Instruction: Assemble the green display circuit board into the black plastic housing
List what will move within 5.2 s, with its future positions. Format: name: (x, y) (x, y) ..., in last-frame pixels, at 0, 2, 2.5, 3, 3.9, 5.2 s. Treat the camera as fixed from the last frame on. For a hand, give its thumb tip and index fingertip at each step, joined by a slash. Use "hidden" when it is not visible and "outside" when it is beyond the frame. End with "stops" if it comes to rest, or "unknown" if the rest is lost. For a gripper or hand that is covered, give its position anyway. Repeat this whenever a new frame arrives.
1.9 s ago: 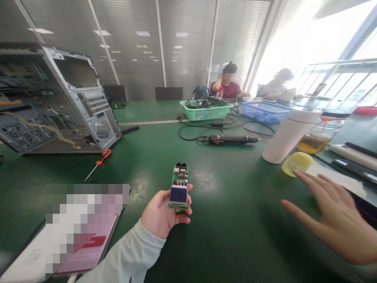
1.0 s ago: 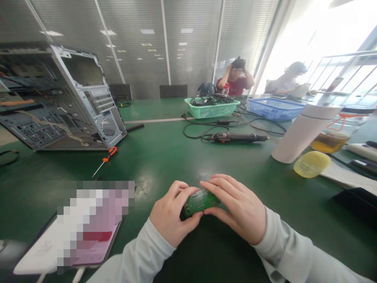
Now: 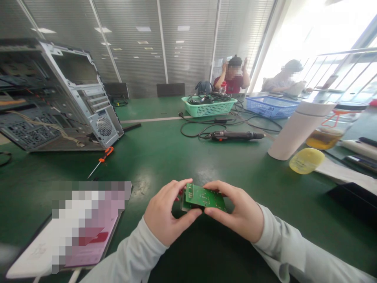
green display circuit board: (203, 198) hidden hidden (281, 169) (193, 192) (202, 201)
black plastic housing: (356, 204) (356, 204) (306, 186) (279, 176) (196, 193) (203, 203)
left hand: (195, 206)/(192, 183) (179, 189)/(182, 181) (179, 190)/(183, 183) (180, 189)/(185, 184) (174, 184)/(180, 177) (177, 184)/(182, 203)

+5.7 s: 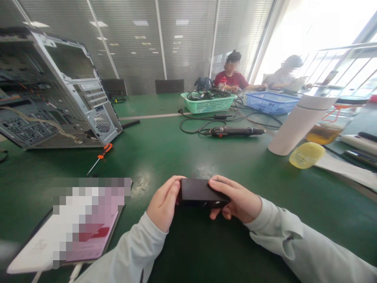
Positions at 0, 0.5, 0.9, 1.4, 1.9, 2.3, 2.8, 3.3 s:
green display circuit board: (203, 190) (204, 185) (204, 184) (200, 184) (194, 200) (176, 180) (174, 177) (173, 177)
black plastic housing: (204, 193) (208, 187) (207, 187) (205, 198) (211, 206) (206, 213) (216, 173) (214, 176)
left hand: (178, 179)/(189, 185) (195, 196)/(192, 185) (192, 189)/(189, 186) (186, 182)/(185, 182) (197, 198)/(197, 198) (170, 178)/(184, 182) (168, 179)/(188, 177) (168, 180)/(187, 176)
right hand: (205, 181)/(207, 187) (209, 188)/(209, 172) (208, 185)/(209, 175) (203, 189)/(207, 184) (202, 197)/(202, 192) (203, 193)/(203, 191) (216, 167)/(224, 166) (218, 180)/(198, 183)

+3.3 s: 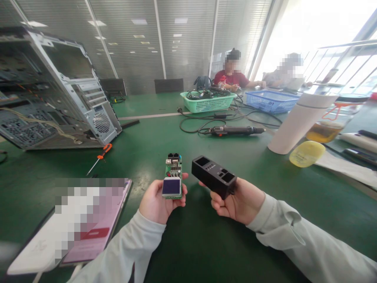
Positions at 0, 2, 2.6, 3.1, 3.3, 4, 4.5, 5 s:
green display circuit board: (173, 177) (172, 173) (178, 172) (182, 177) (182, 178) (194, 189) (198, 191) (198, 189)
black plastic housing: (214, 176) (355, 198) stops
left hand: (168, 180)/(187, 176) (168, 175)/(179, 174) (181, 175)/(182, 174) (189, 187)/(179, 176) (190, 189)/(182, 179) (202, 203)/(192, 189) (203, 205)/(196, 190) (193, 191)/(194, 185)
right hand: (218, 179)/(198, 183) (291, 192)/(291, 170) (201, 199)/(194, 172) (208, 192)/(203, 173) (210, 192)/(206, 176) (210, 192)/(218, 195) (211, 186)/(219, 199) (214, 179)/(214, 191)

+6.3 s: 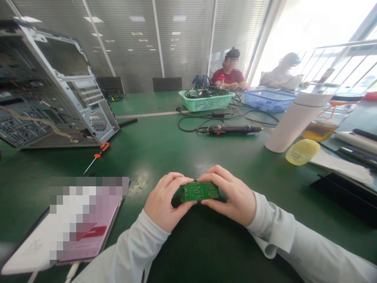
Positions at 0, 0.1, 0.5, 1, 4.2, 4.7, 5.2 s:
green display circuit board: (199, 192) (199, 191) (197, 191) (198, 189) hidden hidden (286, 182)
black plastic housing: (346, 195) (346, 195) (346, 195) (346, 195) (346, 195) (307, 190) (286, 187)
left hand: (191, 197)/(192, 182) (190, 196)/(192, 182) (186, 196)/(191, 184) (193, 200)/(190, 183) (178, 179)/(189, 184) stops

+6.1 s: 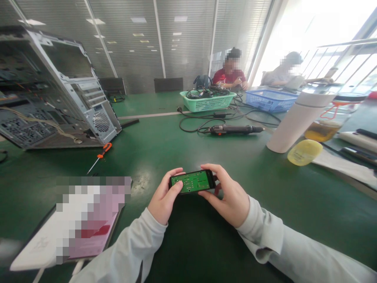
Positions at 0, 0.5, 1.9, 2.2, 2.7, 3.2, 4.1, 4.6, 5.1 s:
green display circuit board: (190, 182) hidden (202, 175) (202, 171) (202, 180) (195, 189) (178, 182) (177, 183) (174, 180)
black plastic housing: (193, 183) (199, 185) (206, 186) (208, 181) (214, 186) (211, 199) (215, 195) (216, 164) (214, 166)
left hand: (180, 179)/(182, 171) (195, 196)/(187, 176) (201, 205)/(192, 178) (196, 199)/(191, 171) (194, 189)/(191, 185) (186, 183)/(190, 184) (176, 177)/(191, 187) (172, 178)/(190, 186) (170, 177)/(187, 184)
right hand: (204, 189)/(202, 169) (206, 177)/(212, 177) (210, 169)/(206, 169) (213, 169)/(211, 160) (208, 183)/(210, 162) (206, 183)/(202, 172) (211, 175)/(208, 176) (223, 159)/(216, 164) (221, 164)/(212, 173)

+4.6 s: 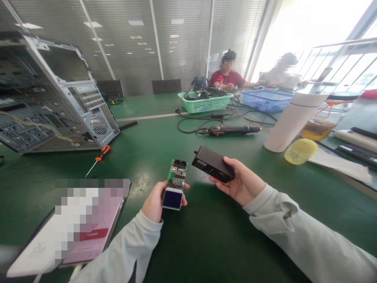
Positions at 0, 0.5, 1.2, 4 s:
black plastic housing: (213, 164) (212, 167) (215, 177) (361, 202)
left hand: (170, 179)/(188, 187) (168, 178)/(185, 185) (167, 177)/(186, 184) (176, 180)/(176, 177)
right hand: (220, 160)/(214, 164) (219, 164)/(210, 174) (211, 193)/(209, 175) unknown

